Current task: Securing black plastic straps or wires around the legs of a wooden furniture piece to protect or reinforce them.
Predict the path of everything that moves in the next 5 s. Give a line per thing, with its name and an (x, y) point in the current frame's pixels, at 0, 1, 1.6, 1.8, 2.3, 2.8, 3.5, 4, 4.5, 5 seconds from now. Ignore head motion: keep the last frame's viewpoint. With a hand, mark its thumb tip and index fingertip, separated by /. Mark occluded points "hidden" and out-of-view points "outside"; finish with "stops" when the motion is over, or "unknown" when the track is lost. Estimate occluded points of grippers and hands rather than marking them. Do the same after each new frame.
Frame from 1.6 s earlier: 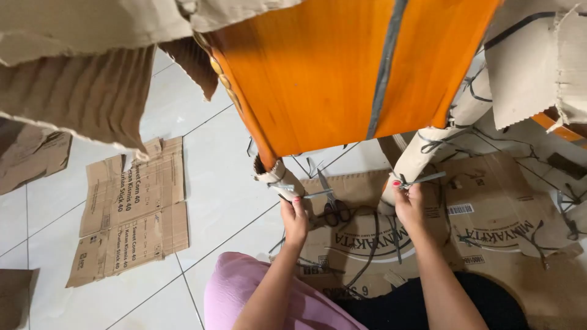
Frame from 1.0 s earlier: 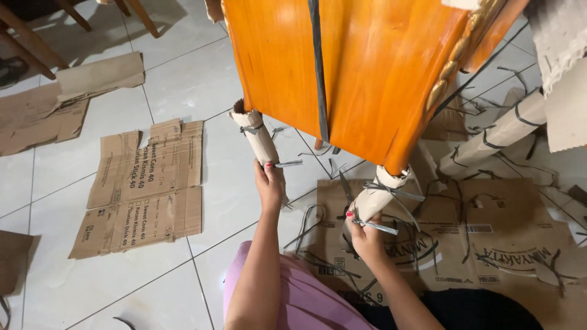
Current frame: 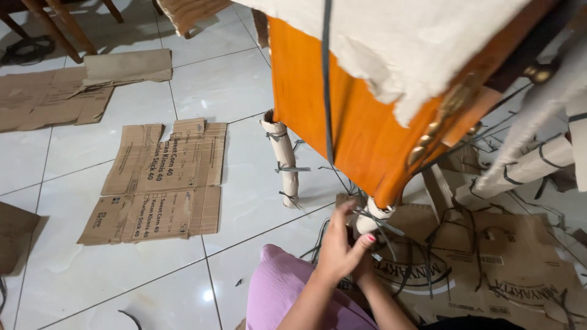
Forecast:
orange wooden side table wrapped in cardboard: (385, 82) (351, 103) (371, 115) (386, 127) (369, 153) stops
black plastic strap: hidden hidden hidden hidden (394, 270) (396, 274) (397, 271) (405, 269) (412, 272) (411, 267)
left hand: (368, 231)/(348, 205) (321, 207)/(284, 212) (305, 204)/(306, 203) (309, 200)/(308, 197) (352, 230)/(313, 219) (401, 280)/(391, 269) (396, 258)/(396, 258) (409, 258)/(413, 263) (418, 260)/(422, 260) (418, 261)/(418, 258)
right hand: (372, 232)/(364, 223) (388, 176)/(398, 170) (399, 202)/(404, 199) (405, 205)/(410, 203) (408, 268)/(412, 277) (408, 280)/(405, 274) (410, 263)/(412, 257) (415, 263)/(415, 257) (420, 261)/(420, 258) (418, 258)/(417, 257)

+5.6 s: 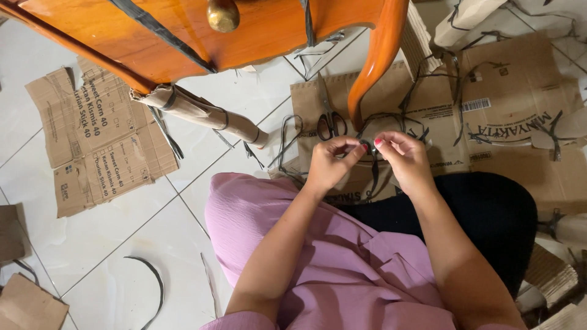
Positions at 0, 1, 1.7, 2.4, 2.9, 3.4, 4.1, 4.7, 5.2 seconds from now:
black plastic strap: (372, 156) (339, 143) (390, 144) (408, 147) (377, 144) (386, 144) (382, 147) (386, 142) (394, 145)
black plastic strap: hidden hidden (341, 143) (294, 150) (334, 164) (361, 166) (358, 170) (362, 149) (368, 146)
left hand: (363, 148)/(362, 143) (298, 115)/(301, 115) (339, 136)/(346, 138) (286, 115)/(289, 120) (313, 119)/(338, 137) (315, 122)/(332, 123) (364, 156)/(362, 146) (358, 144)/(364, 144) (370, 159)/(363, 145)
right hand: (375, 142)/(373, 141) (365, 170)/(377, 156) (428, 117)/(423, 142) (397, 147)/(406, 143) (354, 143)/(354, 139) (365, 145)/(367, 142) (373, 140)/(371, 148) (369, 143)/(369, 147) (371, 143)/(373, 139)

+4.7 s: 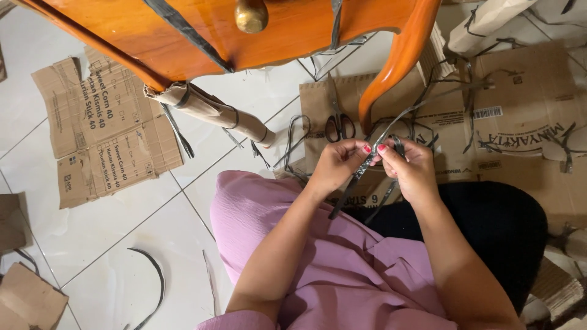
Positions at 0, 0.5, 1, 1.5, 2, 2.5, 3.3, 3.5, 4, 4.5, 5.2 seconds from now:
left hand: (370, 147)/(376, 148) (381, 163)/(374, 148) (372, 154)/(372, 148) (378, 160)/(378, 152) (372, 146)/(376, 143) (373, 145)/(377, 140) (378, 155)/(379, 143) (377, 157)/(379, 143) (370, 155)/(371, 145) stops
right hand: (381, 147)/(381, 151) (382, 147)/(384, 143) (383, 150)/(384, 147) (387, 149)/(387, 146) (382, 156)/(385, 150) (386, 158)/(384, 154) (386, 151)/(384, 148) (385, 153)/(383, 151) (380, 152)/(385, 146) (374, 150)/(380, 145) (382, 151)/(380, 146)

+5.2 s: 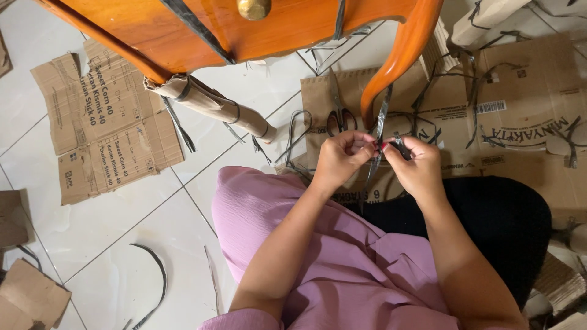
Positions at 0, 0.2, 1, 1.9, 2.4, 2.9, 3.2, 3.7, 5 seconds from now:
black plastic strap: (401, 148) (397, 149) (399, 149) (402, 147) (405, 145) (407, 143) (407, 142) (403, 141) (408, 137)
black plastic strap: (379, 145) (379, 140) (378, 140) (378, 138) (379, 145) (383, 146) (385, 145) (383, 145) (367, 137)
left hand: (372, 150)/(374, 141) (377, 148)/(373, 141) (378, 146)/(375, 142) (379, 149)/(375, 136) (374, 147)/(375, 138) (381, 152)/(380, 143) (381, 151)/(381, 144) (378, 152)/(378, 144) (349, 124)/(353, 127)
right hand: (385, 146)/(383, 142) (385, 145)/(385, 146) (380, 146)/(386, 146) (386, 145)/(385, 143) (387, 149)/(387, 146) (385, 151)/(389, 141) (387, 152)/(392, 147) (384, 152)/(389, 140) (400, 134)/(399, 138)

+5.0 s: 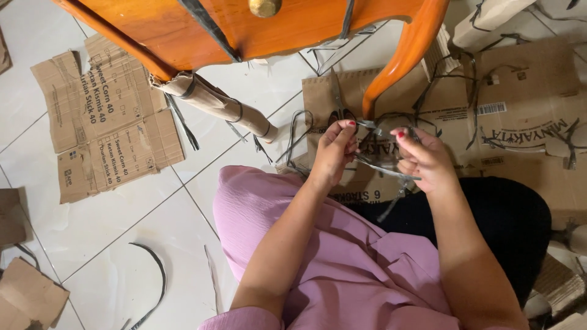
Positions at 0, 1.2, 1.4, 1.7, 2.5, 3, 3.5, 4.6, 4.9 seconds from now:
black plastic strap: (409, 138) (476, 120) (409, 136) (402, 139) hidden hidden (577, 42) (394, 138) (396, 133)
black plastic strap: (369, 138) (404, 157) (369, 147) (375, 147) (391, 145) (391, 143) (396, 127) hidden hidden
curled cardboard strip: (441, 51) (441, 51) (441, 51) (441, 51) (441, 51) (466, 49) (505, 45) (384, 167) (383, 174)
left hand: (351, 124)/(355, 127) (356, 167)/(353, 167) (373, 149)/(373, 146) (374, 144)/(374, 140) (371, 152)/(391, 151) (382, 143)/(400, 136) (391, 134)/(398, 121) (398, 189)/(394, 139) (400, 200)/(404, 129)
right hand: (401, 134)/(400, 138) (458, 116)/(465, 137) (397, 132)/(395, 149) (391, 142)/(398, 152) (391, 108)/(405, 93) (402, 93)/(412, 79) (545, 68)/(573, 42) (413, 151)/(408, 121) (396, 150)/(407, 106)

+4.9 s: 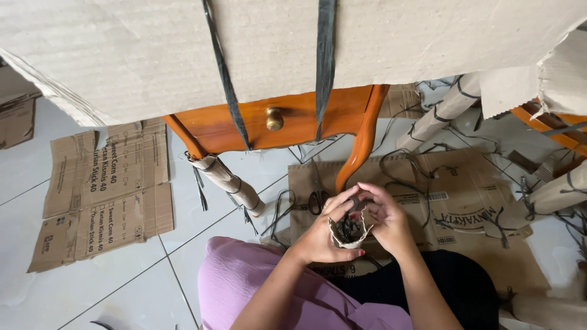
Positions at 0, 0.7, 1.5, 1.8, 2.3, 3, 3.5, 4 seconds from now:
black plastic strap: (358, 204) (405, 181) (386, 138) (390, 141) (397, 147) (335, 151) (340, 165) (323, 154)
curled cardboard strip: (349, 234) (350, 207) (353, 157) (356, 158) (354, 162) (359, 158) (368, 150) (362, 156)
left hand: (362, 253)/(360, 197) (353, 224)/(356, 210) (354, 167)/(338, 152) (353, 157)/(358, 150) (347, 156)/(357, 151) (350, 156)/(347, 155) (353, 157)/(346, 156) (343, 147)/(343, 146)
right hand: (359, 217)/(363, 183) (428, 184)/(431, 162) (355, 171)/(372, 152) (360, 166)/(361, 152) (400, 159)/(398, 141) (375, 168)/(366, 161) (363, 171)/(372, 160) (354, 165)/(373, 156)

